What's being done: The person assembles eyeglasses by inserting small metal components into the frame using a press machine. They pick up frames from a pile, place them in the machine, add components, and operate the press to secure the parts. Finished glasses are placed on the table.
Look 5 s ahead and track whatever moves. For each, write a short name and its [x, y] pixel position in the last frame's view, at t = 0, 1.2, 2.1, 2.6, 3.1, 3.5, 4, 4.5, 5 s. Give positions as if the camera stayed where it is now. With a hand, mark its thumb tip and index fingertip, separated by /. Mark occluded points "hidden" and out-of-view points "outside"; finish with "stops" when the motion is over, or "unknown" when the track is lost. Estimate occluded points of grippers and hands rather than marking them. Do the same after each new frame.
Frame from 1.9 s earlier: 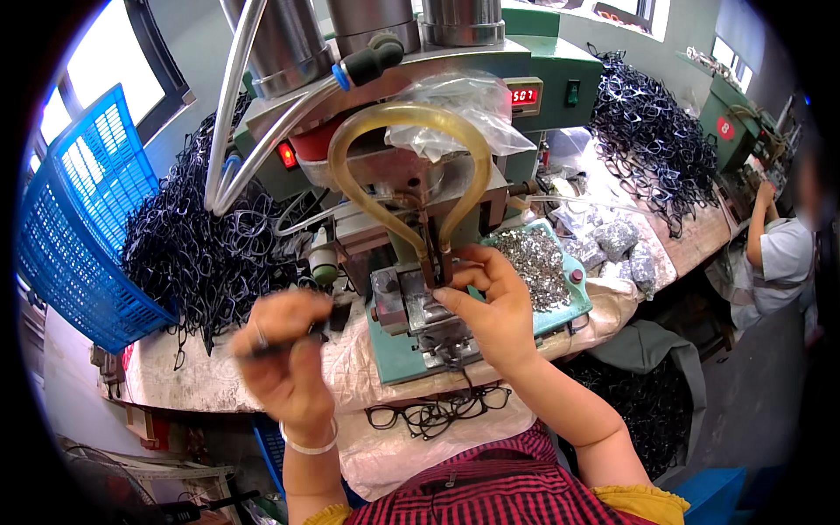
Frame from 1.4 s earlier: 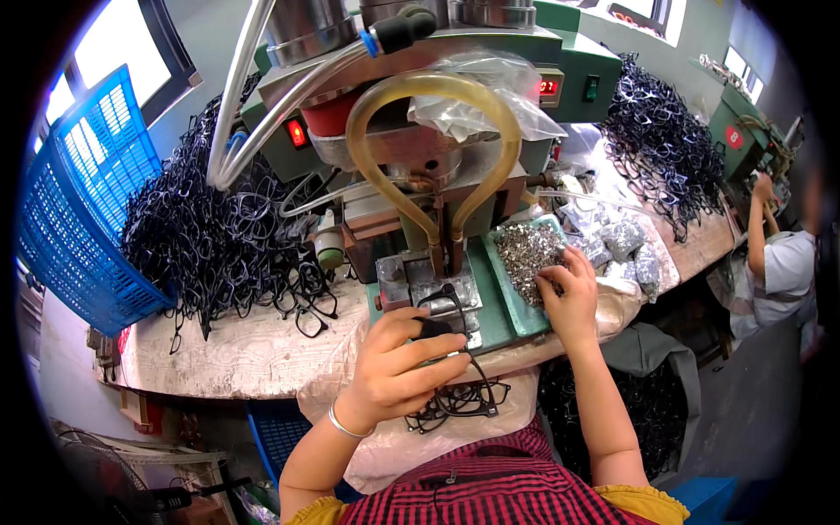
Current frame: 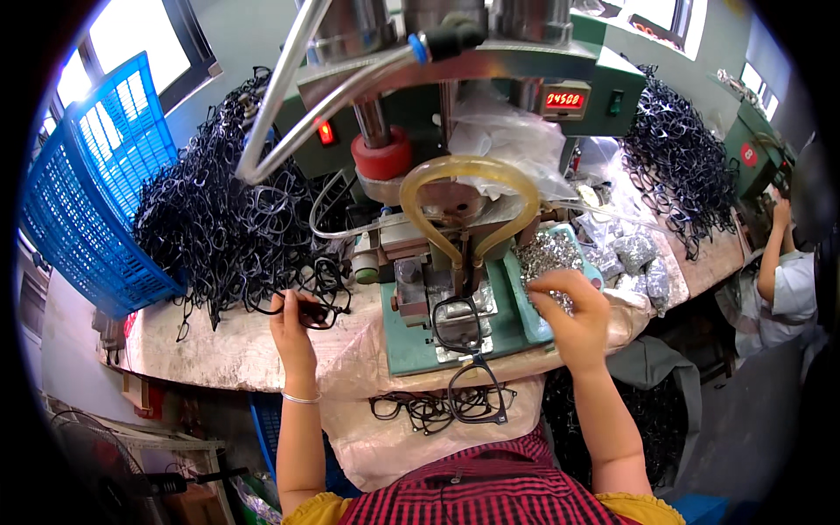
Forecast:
black eyeglass frame: [299, 310] [462, 361] [467, 358] [467, 358] [467, 358] hidden hidden hidden hidden
black eyeglass frame: hidden [327, 294] [322, 305] [312, 338] [315, 345] [315, 345] [315, 345] [315, 345] [318, 338]
black eyeglass frame: hidden hidden hidden hidden [268, 305] [262, 340] [462, 354] [466, 363] [466, 363]
left hand: [290, 291]/[300, 301] [472, 337]/[486, 356] [326, 295]/[321, 301] [290, 305]/[300, 317] [261, 279]/[271, 293] [281, 357]/[280, 372] [477, 409]/[495, 391] [234, 376]/[236, 364] [306, 299]/[305, 297]
right hand: [538, 297]/[536, 290] [540, 286]/[545, 276] [572, 285]/[573, 278] [489, 281]/[494, 257] [463, 291]/[476, 248] [569, 325]/[582, 305] [561, 278]/[565, 274] [563, 289]/[564, 284] [603, 315]/[605, 309]

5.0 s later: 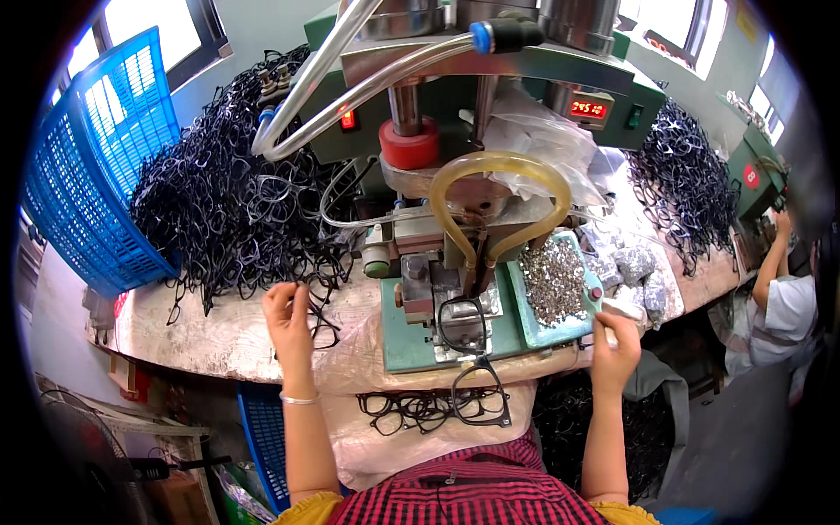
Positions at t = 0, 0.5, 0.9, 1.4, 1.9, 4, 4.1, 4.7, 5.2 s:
black eyeglass frame: [312, 331] [312, 347] [327, 284] [464, 350] [469, 362] hidden hidden hidden hidden
black eyeglass frame: hidden hidden [310, 341] [310, 341] [310, 341] [473, 357] [476, 360] [470, 358] [464, 356]
black eyeglass frame: hidden hidden hidden hidden hidden [306, 319] [306, 319] [299, 303] [302, 342]
left hand: [302, 290]/[301, 288] [324, 313]/[318, 313] [333, 285]/[338, 273] [466, 373]/[479, 362] [307, 385]/[301, 372] [467, 374]/[482, 361] [468, 374]/[482, 360] [325, 326]/[317, 319] [287, 324]/[300, 327]
right hand: [599, 323]/[602, 317] [475, 287]/[489, 265] [472, 288]/[488, 252] [549, 290]/[556, 276] [576, 278]/[575, 273] [546, 289]/[552, 281] [537, 286]/[540, 279] [551, 253]/[550, 243] [597, 318]/[599, 308]

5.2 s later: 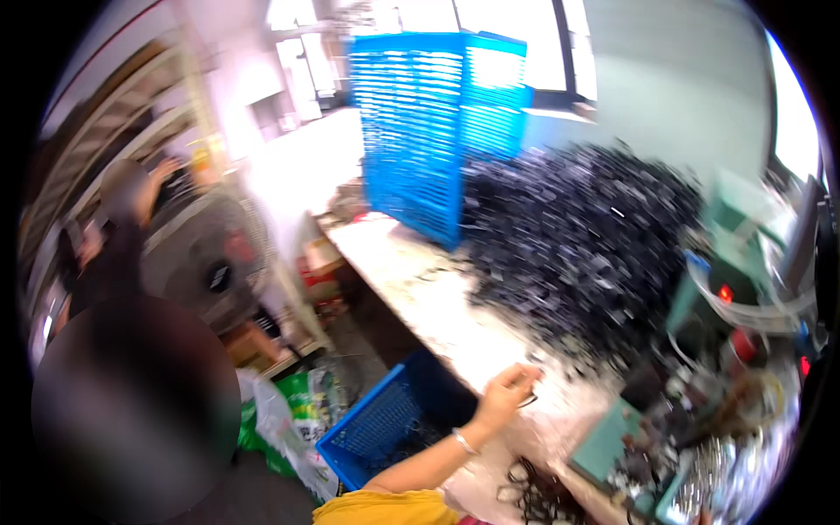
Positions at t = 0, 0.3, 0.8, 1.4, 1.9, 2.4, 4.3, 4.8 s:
black eyeglass frame: [528, 391] [554, 394] [637, 371] [606, 523] [619, 494] [626, 488] hidden hidden
black eyeglass frame: hidden hidden hidden hidden hidden hidden [560, 395] [583, 367]
left hand: [540, 373]/[542, 381] [563, 370]/[568, 388] [694, 381]/[671, 392] outside/[623, 515] [604, 508]/[613, 482] [570, 359]/[584, 353] [614, 464]/[628, 449] [571, 379]/[574, 374]
right hand: outside/[703, 520] [681, 446]/[699, 434] [679, 443]/[702, 425] [700, 479]/[710, 470] [700, 477]/[704, 473] [705, 470]/[711, 464] unknown

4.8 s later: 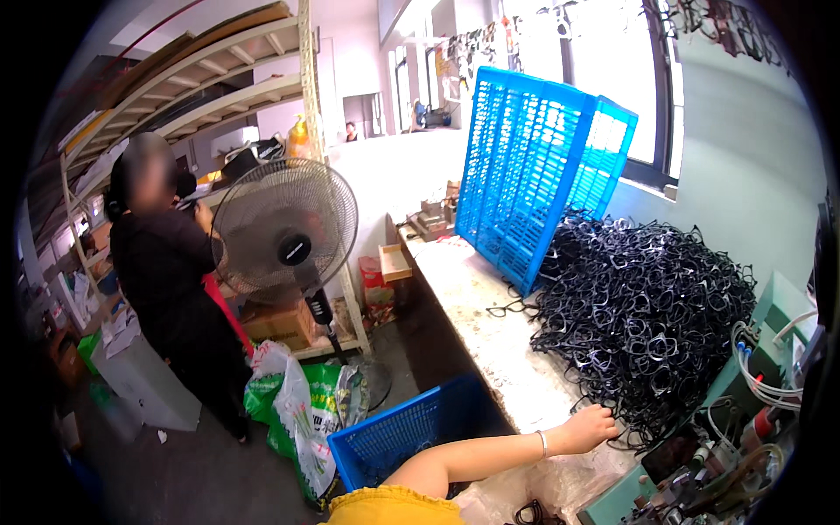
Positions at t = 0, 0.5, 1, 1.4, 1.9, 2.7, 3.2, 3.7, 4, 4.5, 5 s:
black eyeglass frame: [617, 430] [617, 421] [660, 457] [680, 452] [679, 475] [656, 521] hidden hidden hidden outside outside
black eyeglass frame: hidden hidden hidden hidden hidden hidden hidden hidden hidden [603, 448] [603, 430]
left hand: [601, 439]/[605, 436] [616, 422]/[618, 410] [664, 465]/[672, 459] [691, 464]/[696, 456] [686, 475]/[688, 476] outside outside [616, 417]/[623, 410] [609, 423]/[612, 418] [588, 424]/[599, 421] [610, 415]/[613, 417]

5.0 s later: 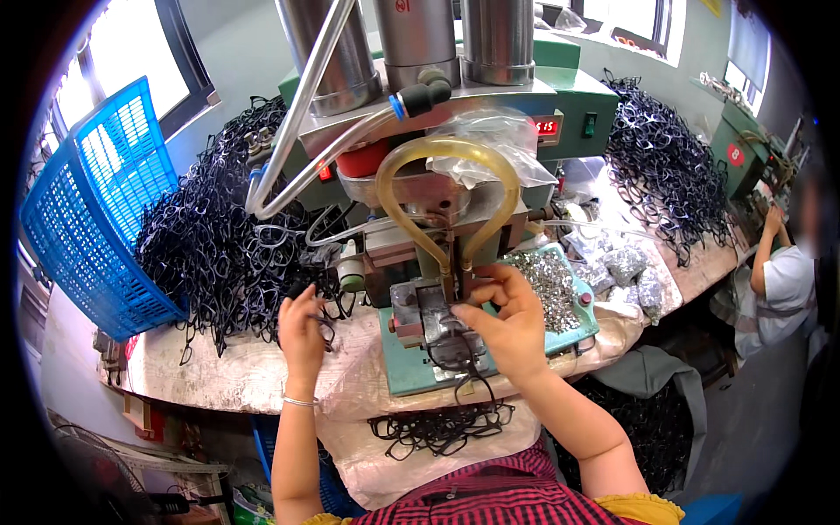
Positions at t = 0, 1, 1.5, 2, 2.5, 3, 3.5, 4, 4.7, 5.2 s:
black eyeglass frame: [323, 328] [460, 371] [462, 380] [462, 380] [462, 380] [462, 380] hidden hidden hidden hidden
black eyeglass frame: hidden hidden hidden hidden hidden [289, 258] [297, 372] [468, 381] [461, 377] [461, 377]
black eyeglass frame: hidden hidden hidden [316, 347] [316, 347] [316, 347] [316, 347] [316, 347] [316, 347] [322, 379]
left hand: [310, 315]/[316, 312] [479, 384]/[458, 376] [417, 404]/[407, 395] [274, 332]/[272, 334] [290, 320]/[287, 320] [280, 288]/[281, 283] [320, 376]/[316, 374] [482, 354]/[495, 371] [316, 397]/[316, 388] [296, 364]/[304, 366]
right hand: [462, 309]/[476, 269] [560, 283]/[564, 280] [539, 288]/[539, 282] [535, 284]/[535, 275] [513, 317]/[512, 308] [458, 313]/[471, 273] [570, 342]/[579, 327] [554, 280]/[554, 277] [551, 300]/[549, 291] [589, 330]/[590, 323]

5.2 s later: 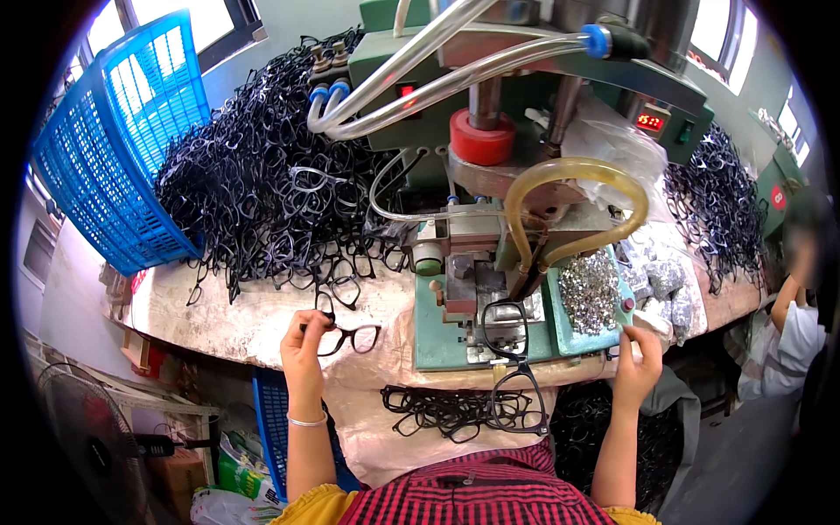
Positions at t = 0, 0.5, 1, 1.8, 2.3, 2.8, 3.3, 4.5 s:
black eyeglass frame: [344, 340] [365, 334] [393, 285] [448, 319] [511, 358] [516, 361] [516, 361] hidden
black eyeglass frame: hidden hidden hidden hidden [336, 307] [336, 307] [336, 307] [520, 361]
left hand: [317, 320]/[325, 323] [347, 313]/[369, 323] [470, 305]/[410, 307] [499, 374]/[458, 350] [541, 418]/[520, 396] [285, 311]/[287, 302] [326, 307]/[323, 304] [506, 380]/[521, 364]
right hand: [624, 336]/[627, 329] [526, 289]/[538, 269] [514, 298]/[534, 254] [519, 315]/[543, 262] [599, 327]/[608, 313] [595, 294]/[596, 286] [629, 342]/[633, 336] [583, 300]/[591, 292]

